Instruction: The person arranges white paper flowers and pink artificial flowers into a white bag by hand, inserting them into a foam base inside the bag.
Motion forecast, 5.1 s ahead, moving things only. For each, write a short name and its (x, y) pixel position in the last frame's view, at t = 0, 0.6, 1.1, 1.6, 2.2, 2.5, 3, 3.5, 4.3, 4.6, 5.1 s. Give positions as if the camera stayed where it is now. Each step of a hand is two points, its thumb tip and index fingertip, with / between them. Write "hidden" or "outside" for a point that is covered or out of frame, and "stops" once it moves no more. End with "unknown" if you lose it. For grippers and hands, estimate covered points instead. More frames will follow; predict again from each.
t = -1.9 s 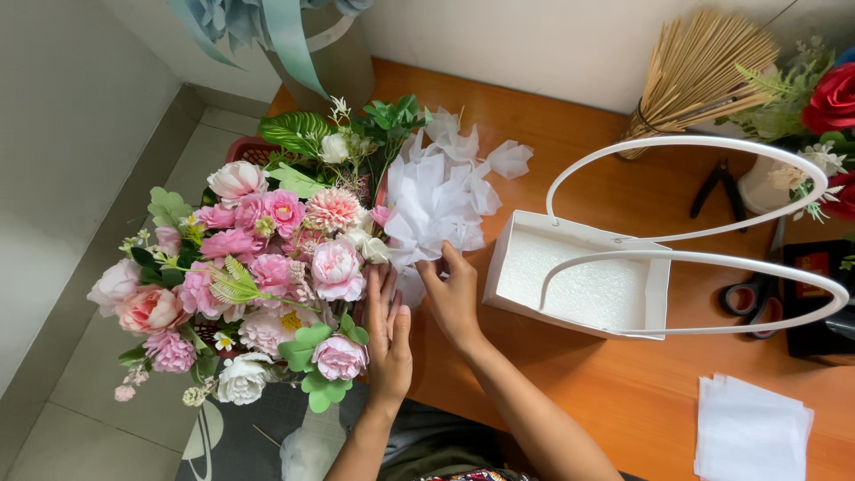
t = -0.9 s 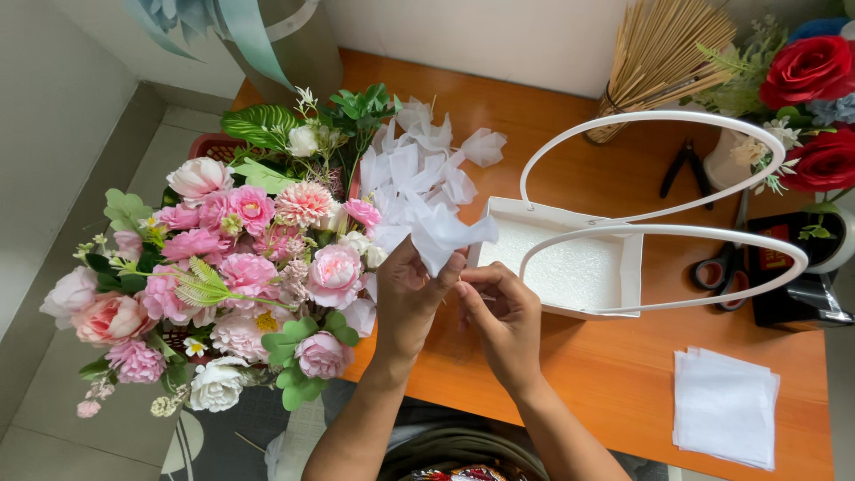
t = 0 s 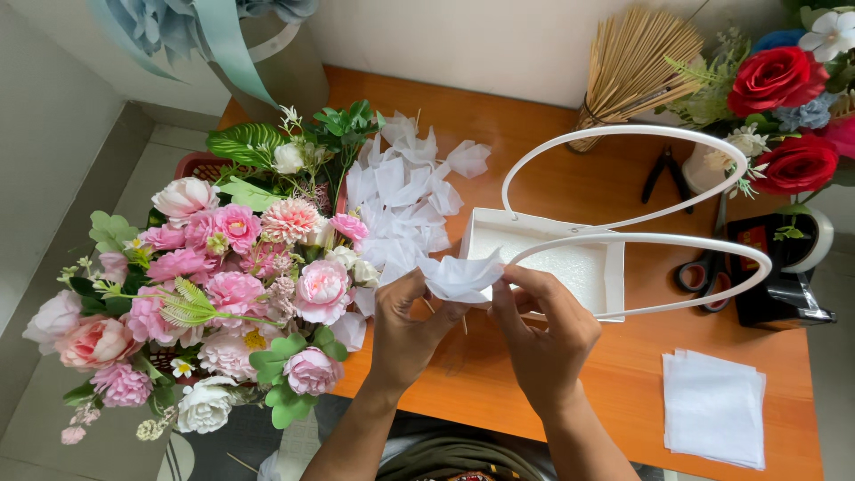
white paper flower on a stick: (461, 277) (432, 221) (460, 203) (470, 214) (477, 216) (479, 212) (489, 205) (492, 202) (490, 200) (491, 211) (497, 214)
left hand: (471, 297)/(465, 299) (461, 241)/(461, 234) (482, 227)/(477, 208) (474, 231)/(470, 215) (475, 221)/(473, 215) (473, 223)/(474, 220) (484, 215)/(479, 219) (489, 213)/(480, 219) (486, 218)/(479, 218) (485, 223)/(477, 226) (494, 224)/(478, 221)
right hand: (503, 281)/(503, 278) (605, 367)/(598, 383) (789, 435)/(787, 420) (606, 272)/(580, 273) (549, 268)/(545, 263) (583, 274)/(574, 273) (624, 246)/(625, 248) (588, 261)/(585, 250) (577, 278)/(577, 232) stops

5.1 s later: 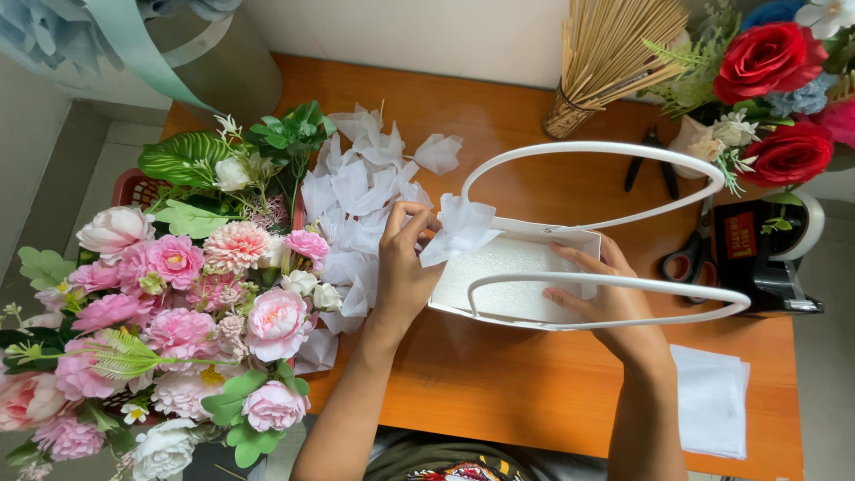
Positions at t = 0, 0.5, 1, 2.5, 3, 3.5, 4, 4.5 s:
white bag with loop handles and foam base: (516, 274) (517, 276) (514, 279) (515, 278) (514, 279) (510, 284) (507, 292) (507, 292)
white paper flower on a stick: (460, 230) (455, 235) (463, 237) (432, 212) (434, 210) (427, 205) (421, 214) (421, 214)
left hand: (456, 241)/(438, 239) (449, 243)/(442, 245) (448, 246)/(444, 246) (451, 223)/(425, 207) (462, 235)/(437, 212) (449, 221)/(433, 203) (386, 277)/(379, 236) (271, 321)/(278, 319)
right hand: (548, 293)/(552, 246) (549, 299)/(552, 251) (542, 297)/(551, 253) (544, 295)/(551, 251) (543, 294)/(548, 248) (540, 297)/(551, 253) (597, 278)/(595, 261) (424, 398)/(406, 385)

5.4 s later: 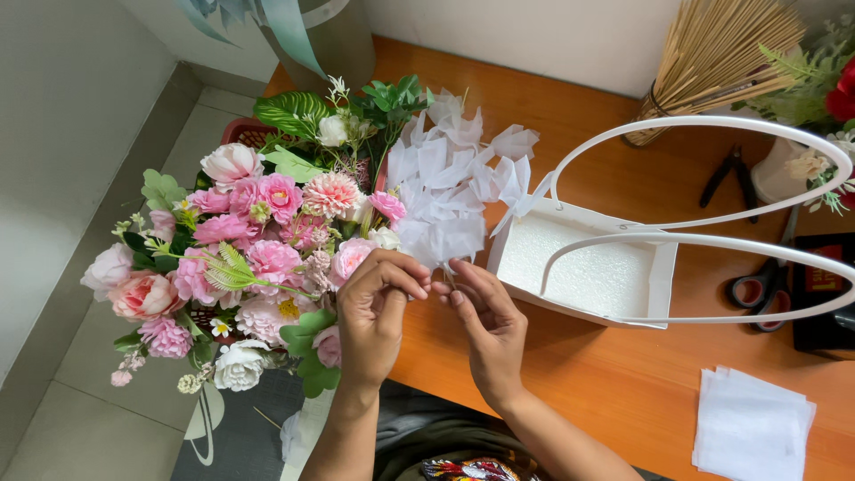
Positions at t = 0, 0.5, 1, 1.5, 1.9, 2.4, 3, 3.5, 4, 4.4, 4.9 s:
white paper flower on a stick: (441, 237) (526, 269) (501, 274) (488, 259) (491, 235) (499, 246) (508, 288) (470, 257) (505, 222) (499, 226) (460, 213)
left hand: (409, 278)/(424, 298) (507, 312)/(490, 276) (496, 295)/(504, 274) (523, 272)/(523, 262) (506, 211)/(516, 262) (494, 204)/(511, 249) (493, 302)/(491, 268) (495, 279)/(503, 286) (500, 270)/(507, 266) (495, 262)/(501, 282) (486, 245)/(491, 238)
right hand: (458, 298)/(457, 267) (517, 312)/(523, 321) (495, 306)/(494, 288) (507, 285)/(489, 276) (506, 282)/(491, 271) (506, 287)/(501, 300) (503, 301)/(499, 310) (512, 291)/(513, 298) (509, 294)/(505, 287) (502, 296)/(498, 291) (528, 301)/(521, 274)

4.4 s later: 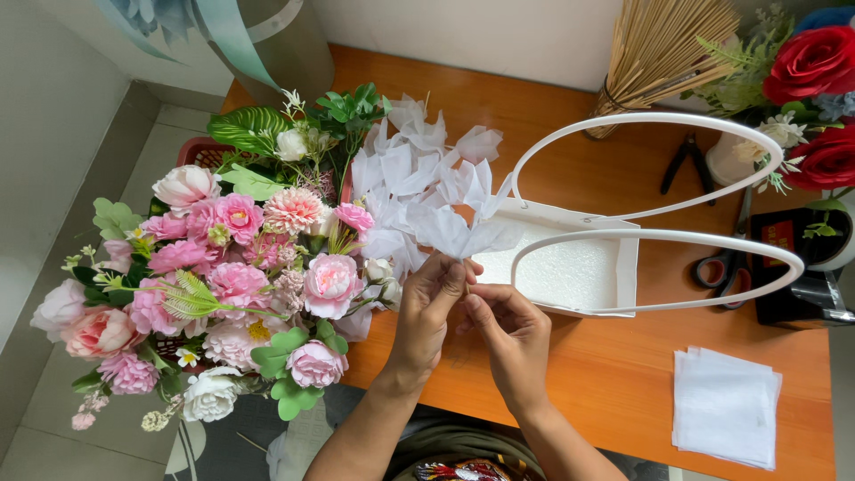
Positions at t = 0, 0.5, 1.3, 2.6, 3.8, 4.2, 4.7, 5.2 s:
white paper flower on a stick: (457, 231) (418, 220) (468, 207) (492, 204) (493, 207) (494, 200) (485, 200) (485, 200)
left hand: (460, 267)/(467, 285) (450, 250)/(455, 242) (486, 230)/(477, 237) (496, 242)/(482, 218) (497, 237)/(484, 220) (504, 212)/(474, 220) (410, 217)/(420, 215) (440, 255)/(437, 256)
right hand: (470, 299)/(466, 295) (494, 303)/(486, 277) (685, 295)/(672, 284) (609, 246)/(605, 245) (609, 251)/(604, 247) (610, 251)/(607, 250) (609, 248)/(604, 247) (612, 249)/(609, 252)

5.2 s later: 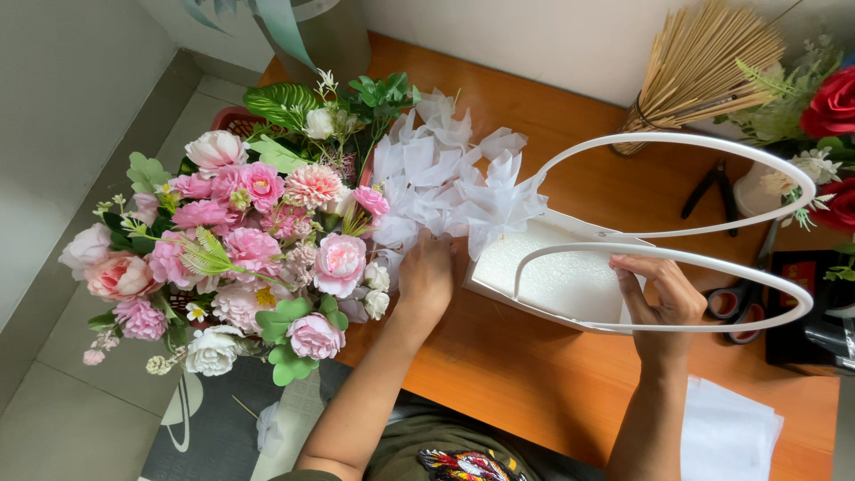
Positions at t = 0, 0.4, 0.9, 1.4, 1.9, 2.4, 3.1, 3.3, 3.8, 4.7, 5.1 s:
white paper flower on a stick: (414, 208) (418, 194) (413, 202) (452, 237) (455, 245) (444, 287) (471, 273) (480, 242) (494, 234) (485, 225) (489, 216)
left hand: (450, 250)/(447, 250) (437, 226)/(439, 220) (437, 238)/(425, 220) (470, 273)/(463, 246) (468, 267)/(449, 236) (471, 301)/(474, 289) (481, 264)/(478, 264) (482, 241)/(482, 237) (496, 241)/(493, 234) (494, 250)/(486, 228) (492, 244)/(480, 233)
right hand: (621, 262)/(617, 265) (625, 261)/(619, 265) (794, 386)/(787, 375) (473, 299)/(469, 301) (484, 308)/(483, 319) (483, 328)/(483, 321) (537, 252)/(494, 219) (540, 253)/(499, 218) (536, 248)/(508, 234) (533, 241)/(515, 231) (531, 241)/(515, 237)

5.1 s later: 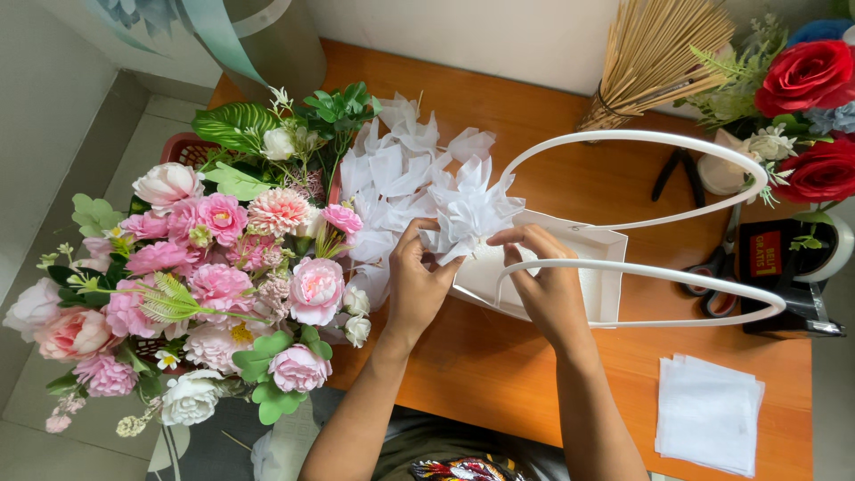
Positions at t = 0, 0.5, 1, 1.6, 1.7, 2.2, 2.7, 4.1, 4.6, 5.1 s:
white paper flower on a stick: (462, 230) (466, 236) (463, 238) (432, 238) stops
white paper flower on a stick: hidden hidden hidden (372, 274) (372, 274) (372, 274) (372, 264) (397, 279) (438, 291) (439, 283)
left hand: (468, 254)/(455, 244) (457, 257)/(458, 248) (469, 272)/(449, 231) (345, 267)/(350, 252) (302, 275)/(305, 263) (267, 272)/(277, 273) (321, 280)/(314, 263) (434, 269)/(416, 235) (480, 317)/(462, 281) (456, 306)/(441, 269)
right hand: (508, 249)/(490, 246) (505, 250)/(490, 246) (501, 254)/(489, 252) (539, 265)/(521, 266) (563, 302)/(556, 310) (422, 295)/(416, 288) (420, 290)/(422, 279) (449, 292)/(449, 279) (473, 295)/(491, 289) (488, 293)/(501, 294)

